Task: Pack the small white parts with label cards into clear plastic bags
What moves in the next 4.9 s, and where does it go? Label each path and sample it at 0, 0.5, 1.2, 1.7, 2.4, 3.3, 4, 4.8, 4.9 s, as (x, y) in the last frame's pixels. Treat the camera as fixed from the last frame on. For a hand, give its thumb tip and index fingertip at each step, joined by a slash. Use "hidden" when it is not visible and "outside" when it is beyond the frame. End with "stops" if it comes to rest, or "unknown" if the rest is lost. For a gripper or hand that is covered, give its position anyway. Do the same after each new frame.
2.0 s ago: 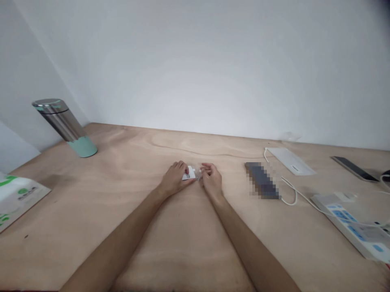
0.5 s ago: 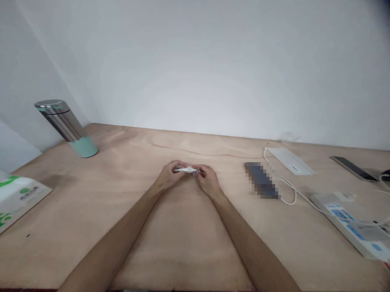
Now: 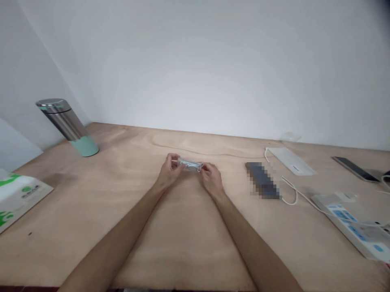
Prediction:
left hand: (185, 164)/(179, 158) (184, 169)/(185, 165) (183, 174)/(188, 166) (181, 172)/(187, 162) (183, 165)/(181, 157) (185, 170)/(187, 159) (186, 170)/(190, 166) stops
right hand: (200, 167)/(197, 164) (202, 166)/(206, 158) (202, 168)/(203, 167) (203, 171)/(198, 166) (199, 167)/(200, 167) (199, 167)/(202, 172) (208, 171)/(203, 167) (202, 173)/(198, 168) (202, 173)/(198, 167)

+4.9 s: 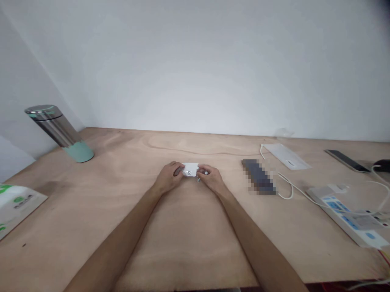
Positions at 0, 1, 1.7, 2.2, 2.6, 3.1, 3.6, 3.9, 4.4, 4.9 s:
left hand: (181, 172)/(185, 167) (186, 175)/(189, 166) (185, 172)/(181, 166) stops

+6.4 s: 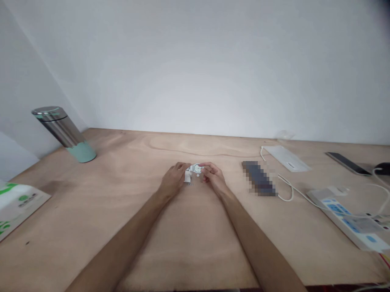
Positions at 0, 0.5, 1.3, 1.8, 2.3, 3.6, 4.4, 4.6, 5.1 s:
left hand: (183, 172)/(191, 166) (183, 170)/(188, 162) (190, 172)/(188, 170) (189, 174)/(185, 176) (192, 175)/(185, 175) (192, 171)/(193, 168) (191, 171)/(190, 170) (191, 172)/(191, 168) (190, 175)/(192, 169)
right hand: (201, 170)/(200, 166) (202, 170)/(200, 164) (199, 171)/(197, 164) (193, 175)/(192, 168) (194, 172)/(193, 171) (203, 165)/(202, 166) (199, 168)/(199, 171) (200, 167)/(199, 169) (200, 167)/(198, 167)

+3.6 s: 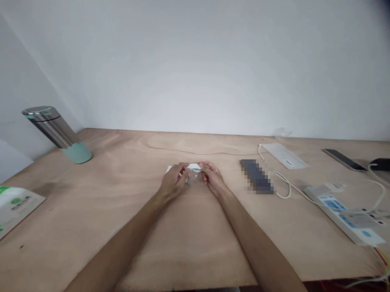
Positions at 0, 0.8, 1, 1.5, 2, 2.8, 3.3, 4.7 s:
left hand: (189, 170)/(190, 167) (188, 170)/(188, 169) (189, 171)/(189, 168) (187, 174)/(189, 168) (188, 169)/(185, 170) (183, 179)/(183, 161) (190, 183)/(188, 177) (192, 182)/(190, 179)
right hand: (200, 164)/(200, 165) (196, 167)/(196, 170) (198, 166)/(197, 168) (197, 166)/(196, 166) (198, 165)/(195, 166) (205, 162)/(209, 167) (200, 165)/(202, 171) (191, 174)/(189, 176)

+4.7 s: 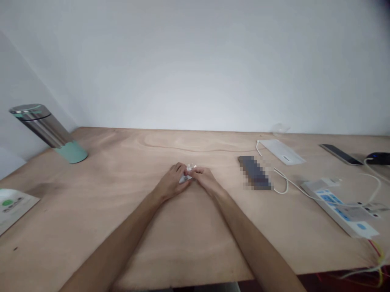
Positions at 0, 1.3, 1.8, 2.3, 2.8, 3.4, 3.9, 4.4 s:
left hand: (190, 180)/(188, 176) (185, 174)/(189, 169) (184, 171)/(187, 170) (179, 169)/(182, 168) (179, 169)/(181, 168) (185, 175)/(187, 173) (181, 175)/(188, 175) (180, 171)/(184, 168)
right hand: (188, 171)/(186, 174) (192, 170)/(190, 172) (189, 171)/(190, 172) (190, 171)/(191, 171) (191, 171)/(192, 172) (198, 168)/(197, 163) (199, 164)/(196, 162) (196, 173)/(189, 166)

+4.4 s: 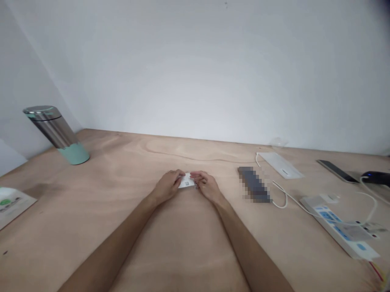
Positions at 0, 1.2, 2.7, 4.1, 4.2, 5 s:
clear plastic bag with white part and label card: (187, 181) (184, 176) (186, 175) (186, 172) (186, 172) (187, 177)
left hand: (181, 178)/(185, 176) (175, 180)/(178, 174) (175, 181)/(182, 171) (178, 174)/(180, 170) (178, 174)/(179, 169) (178, 180)/(181, 172)

